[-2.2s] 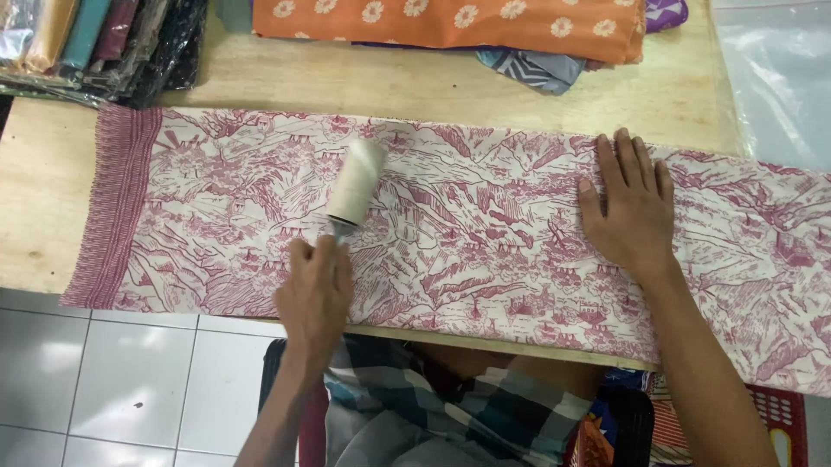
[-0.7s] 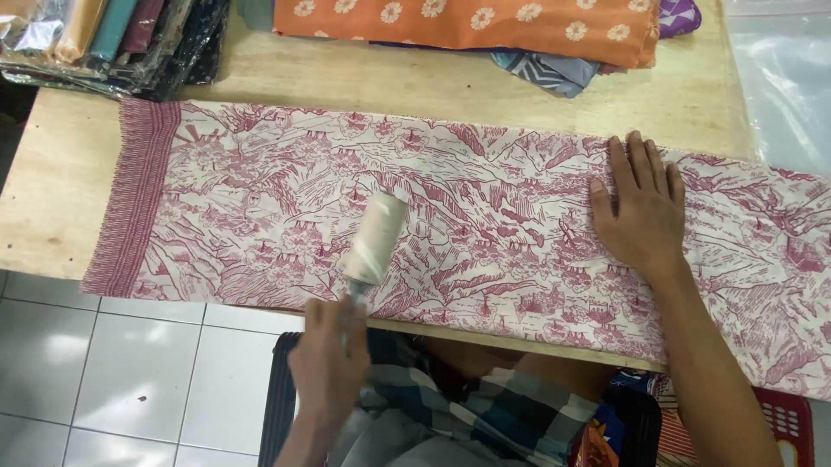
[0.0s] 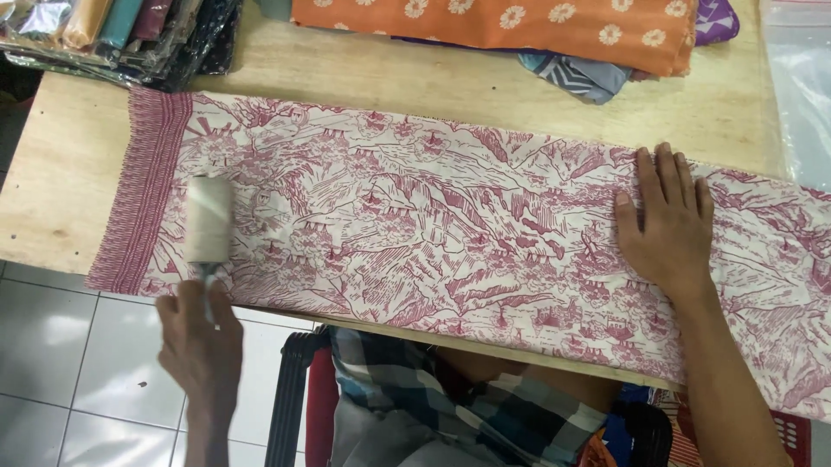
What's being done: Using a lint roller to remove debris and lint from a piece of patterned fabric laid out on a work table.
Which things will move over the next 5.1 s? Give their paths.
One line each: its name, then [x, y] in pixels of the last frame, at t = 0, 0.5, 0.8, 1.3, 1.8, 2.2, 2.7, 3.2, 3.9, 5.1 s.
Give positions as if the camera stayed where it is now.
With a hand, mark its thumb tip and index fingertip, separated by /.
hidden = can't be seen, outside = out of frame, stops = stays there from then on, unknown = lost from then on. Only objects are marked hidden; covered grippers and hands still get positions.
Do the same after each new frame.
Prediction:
lint roller: [208, 228] [97, 242] [105, 253] [336, 267] [177, 250] [71, 267] [341, 275] [464, 305] [448, 298] [228, 286]
left hand: [218, 286]/[202, 297] [113, 294]/[99, 303] [123, 308]/[112, 319] [322, 329]/[314, 325] [179, 303]/[172, 313] [85, 316]/[73, 332] [328, 341]/[323, 334] [446, 374]/[434, 352] [439, 371]/[433, 360] [249, 346]/[234, 349]
right hand: [622, 195]/[642, 147] [622, 197]/[640, 149] [622, 197]/[641, 149] [622, 197]/[642, 149] [621, 195]/[641, 148] [620, 194]/[641, 147] [620, 196]/[639, 146] [551, 279]/[571, 225] [519, 309]/[525, 258] [519, 310]/[526, 259]

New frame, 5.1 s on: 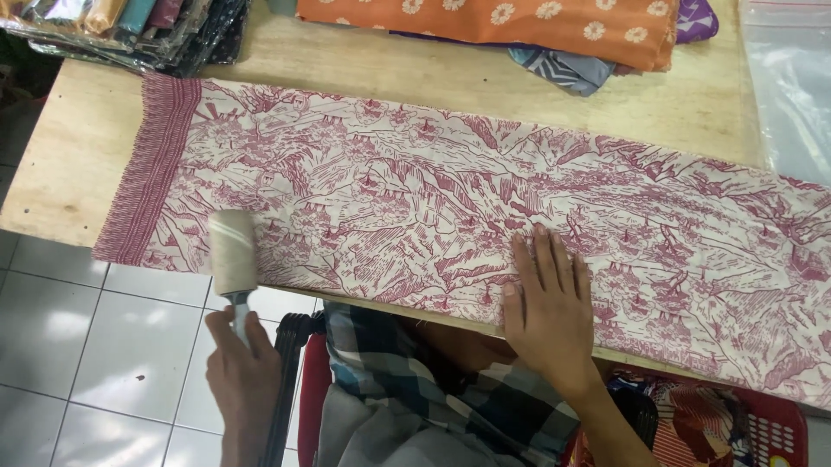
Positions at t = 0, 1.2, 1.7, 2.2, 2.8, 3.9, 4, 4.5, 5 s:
lint roller: [234, 261] [308, 256] [422, 274] [356, 261] [214, 241] [398, 245] [438, 252] [388, 236] [270, 209]
left hand: [252, 318]/[237, 321] [321, 325]/[298, 318] [418, 332]/[417, 358] [348, 320]/[359, 348] [214, 291]/[218, 334] [389, 309]/[386, 332] [431, 310]/[427, 335] [385, 288]/[377, 319] [256, 251]/[255, 291]
right hand: [510, 285]/[517, 238] [508, 285]/[519, 236] [509, 284]/[518, 236] [506, 284]/[517, 237] [507, 285]/[516, 236] [527, 279]/[539, 227] [551, 263]/[569, 211] [537, 255]/[564, 204] [537, 256]/[563, 210]

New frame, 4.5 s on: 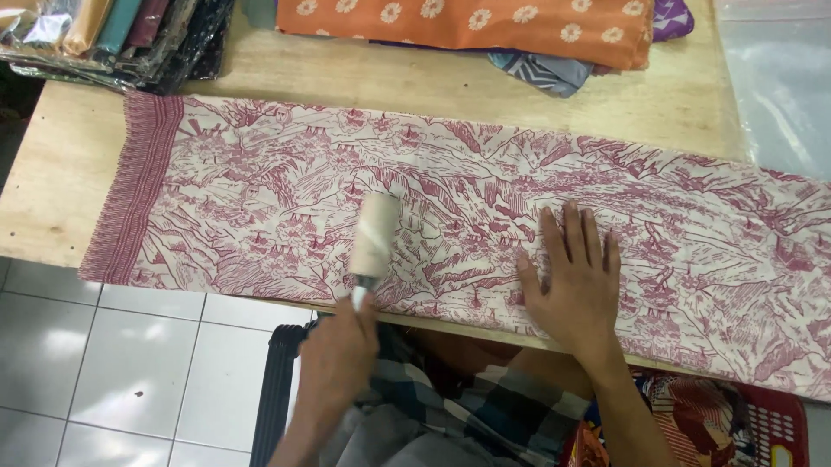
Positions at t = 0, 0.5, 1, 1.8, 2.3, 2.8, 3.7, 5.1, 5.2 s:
lint roller: [373, 244] [253, 221] [104, 230] [372, 273] [387, 286] [259, 278] [81, 285] [306, 178] [276, 173]
left hand: [370, 296]/[365, 327] [239, 264]/[241, 304] [114, 267]/[124, 321] [357, 346]/[364, 352] [381, 344]/[387, 366] [275, 351]/[267, 330] [101, 327]/[147, 349] [303, 229]/[292, 224] [275, 226]/[261, 217]
right hand: [520, 257]/[545, 205] [520, 258]/[544, 211] [520, 258]/[546, 206] [572, 251]/[578, 258] [569, 249]/[578, 272] [566, 253]/[574, 251] [567, 250]/[574, 262] [567, 252]/[577, 275] [567, 251]/[576, 274]

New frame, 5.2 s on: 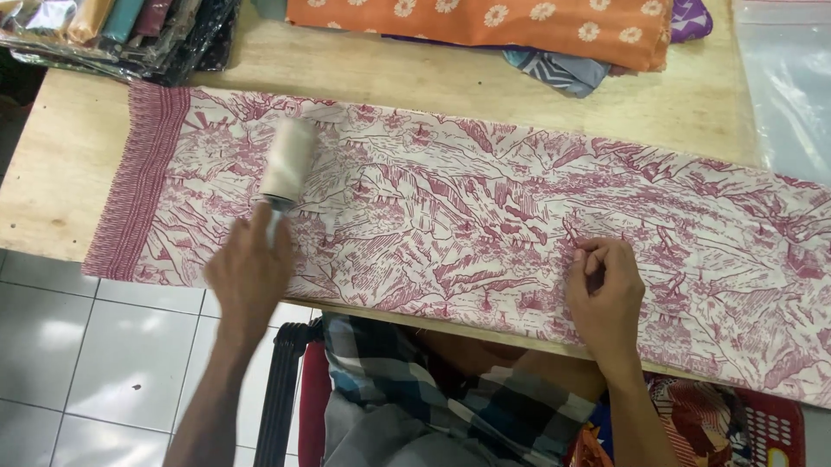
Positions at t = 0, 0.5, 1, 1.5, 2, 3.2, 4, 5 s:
lint roller: [286, 169] [153, 152] [75, 151] [427, 171] [347, 140] [273, 141] [196, 138] [401, 255]
left hand: [284, 223]/[270, 214] [152, 200]/[142, 199] [87, 200]/[78, 207] [410, 220]/[408, 212] [336, 189]/[332, 183] [264, 195]/[255, 194] [192, 182]/[183, 186] [382, 318]/[373, 298]
right hand: [580, 254]/[589, 278] [579, 257]/[587, 272] [576, 257]/[582, 259] [579, 257]/[587, 274] [577, 254]/[589, 279] [579, 256]/[588, 267] [576, 255]/[583, 258] [579, 260]/[583, 267]

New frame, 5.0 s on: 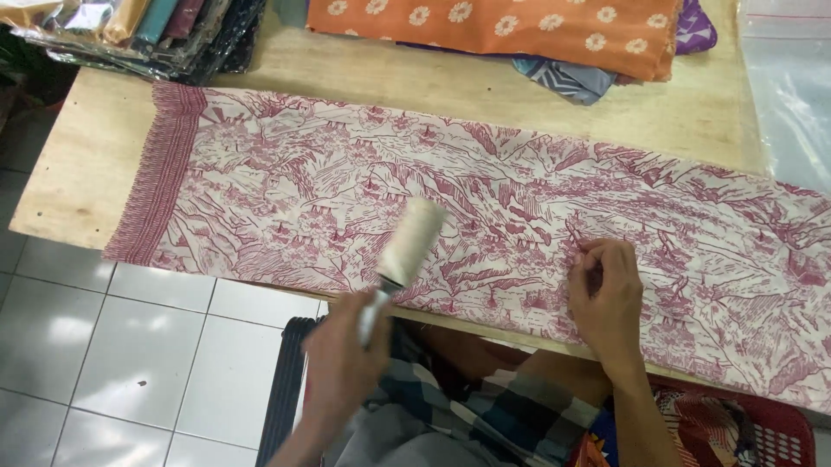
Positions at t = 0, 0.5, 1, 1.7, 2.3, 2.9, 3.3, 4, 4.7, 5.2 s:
lint roller: [406, 250] [337, 235] [188, 232] [132, 236] [415, 245] [501, 279] [425, 244] [187, 231] [132, 243] [474, 309]
left hand: [386, 310]/[378, 292] [335, 291]/[322, 281] [197, 281]/[187, 289] [149, 280]/[134, 290] [404, 323]/[390, 302] [482, 335]/[468, 321] [421, 300]/[405, 299] [201, 279]/[184, 288] [146, 294]/[137, 307] [453, 366]/[445, 359]
right hand: [580, 260]/[584, 267] [579, 258]/[585, 275] [580, 259]/[584, 262] [582, 257]/[591, 279] [572, 270]/[584, 222] [554, 273]/[564, 224] stops

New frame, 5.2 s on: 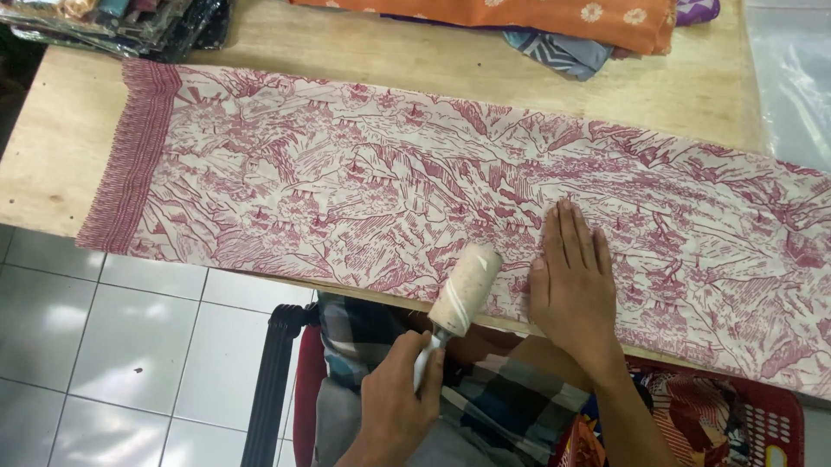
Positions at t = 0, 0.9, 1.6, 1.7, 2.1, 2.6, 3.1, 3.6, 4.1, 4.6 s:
lint roller: [461, 296] [286, 252] [140, 253] [111, 258] [127, 244] [492, 291] [426, 262] [233, 241] [106, 264] [483, 237]
left hand: [439, 355]/[431, 347] [288, 310]/[283, 322] [157, 302]/[147, 315] [134, 307]/[125, 319] [157, 303]/[153, 313] [469, 346]/[459, 343] [412, 326]/[401, 321] [244, 295]/[232, 303] [130, 315]/[116, 326] [465, 298]/[448, 292]
right hand: [539, 260]/[550, 210] [540, 262]/[551, 210] [540, 261]/[552, 210] [540, 263]/[552, 211] [540, 261]/[552, 210] [555, 251]/[578, 203] [536, 256]/[546, 210] stops

